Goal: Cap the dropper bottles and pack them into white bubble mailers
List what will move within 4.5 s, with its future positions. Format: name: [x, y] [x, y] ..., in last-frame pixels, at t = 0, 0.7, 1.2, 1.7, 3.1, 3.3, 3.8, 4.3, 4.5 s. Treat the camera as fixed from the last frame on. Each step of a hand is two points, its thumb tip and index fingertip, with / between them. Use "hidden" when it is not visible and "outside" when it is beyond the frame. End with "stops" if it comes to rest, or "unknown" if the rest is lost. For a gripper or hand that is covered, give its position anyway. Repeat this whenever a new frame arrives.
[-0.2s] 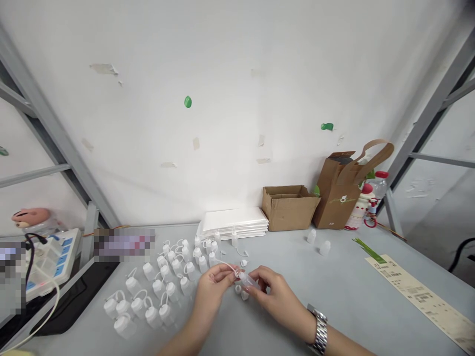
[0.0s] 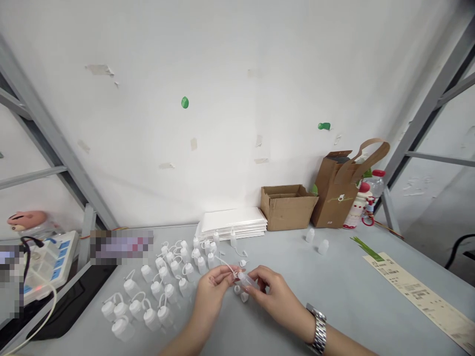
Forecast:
translucent dropper bottle: [247, 280] [248, 282] [248, 278] [247, 279] [244, 282] [244, 281] [245, 285] [248, 303] [247, 290]
white tether strap with tip cover: [228, 264] [248, 294] [234, 285] [232, 293] [251, 291] [249, 291] [249, 287] [258, 285] [253, 282]
left hand: [240, 272]/[239, 270] [243, 274]/[244, 264] [240, 270]/[245, 263] [240, 275]/[246, 263] [237, 277]/[249, 268] [238, 277]/[250, 269] [238, 275]/[248, 273] [240, 285]/[246, 276] [237, 276]/[247, 276]
right hand: [245, 286]/[246, 286] [243, 286]/[240, 286] [246, 283]/[242, 277] [246, 287]/[249, 287] [243, 289]/[240, 293] [243, 288]/[242, 293] [247, 291]/[243, 301] [256, 303]/[247, 319] [251, 294]/[244, 305]

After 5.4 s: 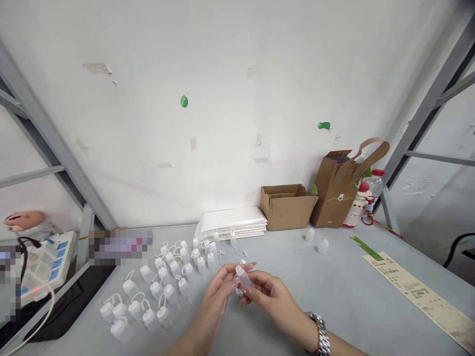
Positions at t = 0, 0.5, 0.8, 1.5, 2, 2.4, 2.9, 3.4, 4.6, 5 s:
translucent dropper bottle: [244, 280] [245, 283] [245, 281] [245, 280] [231, 269] [227, 266] [230, 269] [244, 284] [243, 288] [242, 288]
white tether strap with tip cover: [229, 292] [229, 293] [229, 293] [229, 294] [241, 263] [236, 262] [238, 262] hidden [241, 295] [239, 294]
white needle-tip screw cap: [244, 297] [244, 297] [244, 297] [244, 297] [244, 297] [245, 295] [249, 279] [252, 275] [253, 284] [252, 282]
left hand: [240, 276]/[246, 270] [241, 278]/[251, 273] [239, 278]/[250, 265] [237, 275]/[250, 268] [232, 265]/[235, 258] [231, 262]/[229, 256] [237, 267]/[235, 259] [252, 288]/[247, 271] [250, 294]/[248, 268] [247, 293]/[245, 267]
right hand: [242, 287]/[238, 286] [241, 291]/[245, 292] [239, 291]/[245, 289] [246, 290]/[243, 293] [250, 270]/[247, 271] [246, 303]/[243, 292] [249, 282]/[248, 280] [251, 278]/[251, 276] [252, 278]/[257, 291] [252, 278]/[253, 287]

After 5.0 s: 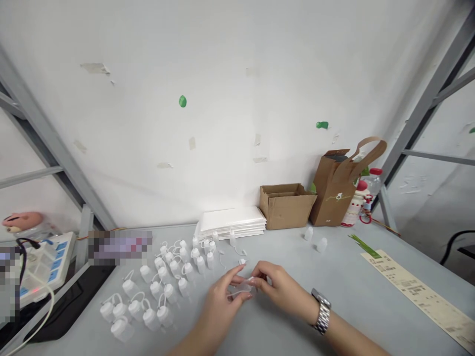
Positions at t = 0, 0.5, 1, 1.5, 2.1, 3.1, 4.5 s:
translucent dropper bottle: [242, 287] [240, 285] [243, 284] [243, 283] [242, 281] [238, 274] [245, 282]
white tether strap with tip cover: [238, 293] [237, 291] [243, 293] [255, 288] hidden [248, 253] [258, 263]
white needle-tip screw cap: [251, 281] [250, 278] [253, 276] [252, 275] [251, 271] [245, 262] [253, 273]
left hand: [247, 292]/[245, 266] [245, 288]/[243, 267] [249, 289]/[250, 273] [248, 286]/[250, 275] [248, 283]/[244, 264] [247, 277]/[241, 262] [252, 287]/[247, 270]
right hand: [251, 277]/[253, 286] [253, 278]/[248, 279] [253, 269]/[255, 281] [254, 269]/[256, 278] [253, 267]/[249, 269] [254, 259]/[250, 247] [263, 252]/[263, 264]

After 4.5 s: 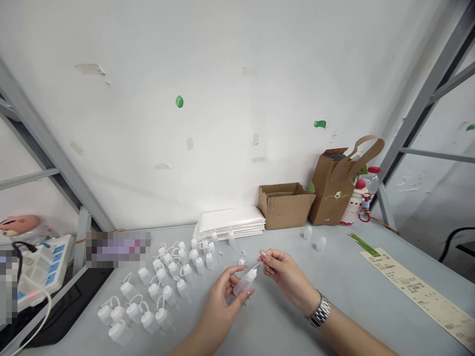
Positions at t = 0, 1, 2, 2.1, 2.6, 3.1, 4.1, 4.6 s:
translucent dropper bottle: [244, 283] [244, 282] [244, 283] [244, 283] [246, 284] [244, 285] [245, 284] [242, 262]
white tether strap with tip cover: [257, 263] [258, 261] [253, 264] [253, 264] [253, 265] [251, 267] [252, 267] [245, 249]
white needle-tip screw cap: [252, 273] [253, 273] [253, 274] [252, 274] [252, 275] [251, 276] [251, 275] [245, 254]
left hand: [251, 288]/[247, 270] [250, 288]/[246, 269] [252, 289]/[246, 271] [252, 289]/[246, 271] [253, 289]/[247, 273] [252, 287]/[246, 273] [252, 287]/[248, 273] [250, 284]/[250, 279]
right hand: [261, 252]/[262, 264] [260, 255]/[260, 267] [257, 256]/[266, 272] [257, 257]/[265, 272] [256, 259]/[263, 274] [254, 262]/[261, 277] [253, 263]/[260, 276] [257, 229]/[258, 237]

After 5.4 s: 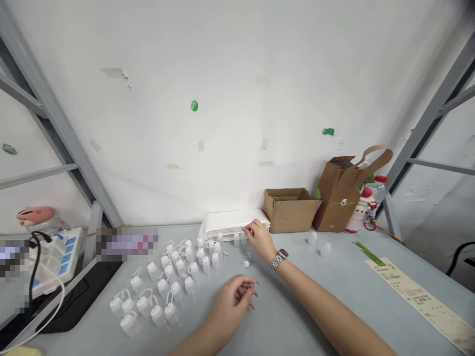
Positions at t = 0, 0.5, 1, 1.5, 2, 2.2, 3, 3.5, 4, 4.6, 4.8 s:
translucent dropper bottle: [326, 249] [322, 249] [319, 249] [283, 254] [249, 254] [249, 257] [251, 266] [246, 273] [247, 277] stops
white tether strap with tip cover: [245, 252] [245, 252] [245, 252] [245, 252] [242, 256] [240, 257] [234, 264] [226, 258] [228, 260] [243, 261] [242, 258]
left hand: [254, 288]/[257, 287] [240, 275]/[241, 262] [242, 285]/[246, 271] [238, 283]/[246, 275] [240, 278]/[242, 266] [240, 278]/[242, 265] [244, 271]/[247, 264] [231, 259]/[235, 260] [240, 264]/[242, 265] [250, 272]/[249, 270] [247, 270]/[247, 268]
right hand: [244, 226]/[242, 231] [293, 233]/[295, 222] [318, 250]/[321, 254] [285, 256]/[286, 256] [250, 260]/[249, 257] [249, 262]/[247, 259] [253, 276]/[246, 274] [247, 283]/[249, 285] [247, 284]/[250, 286] [244, 290]/[253, 288] [244, 288]/[245, 288]

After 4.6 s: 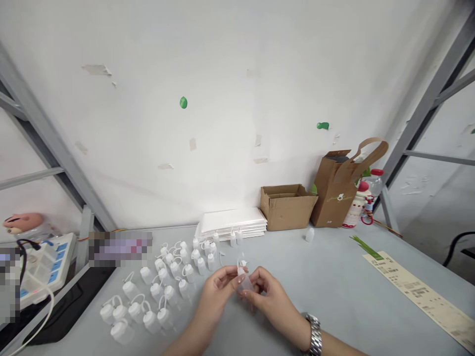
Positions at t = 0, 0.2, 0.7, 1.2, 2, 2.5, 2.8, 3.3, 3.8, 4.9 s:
white tether strap with tip cover: [238, 261] [238, 258] [234, 258] [231, 266] [229, 270] [229, 269] [229, 268] [230, 269] [230, 268] [230, 272]
right hand: [240, 291]/[249, 288] [240, 289]/[241, 289] [240, 288]/[237, 293] [242, 290]/[251, 290] [245, 292]/[249, 290] [245, 291]/[251, 291] [245, 290]/[251, 290] [253, 287]/[252, 291] [256, 285]/[252, 290] [253, 288]/[252, 292]

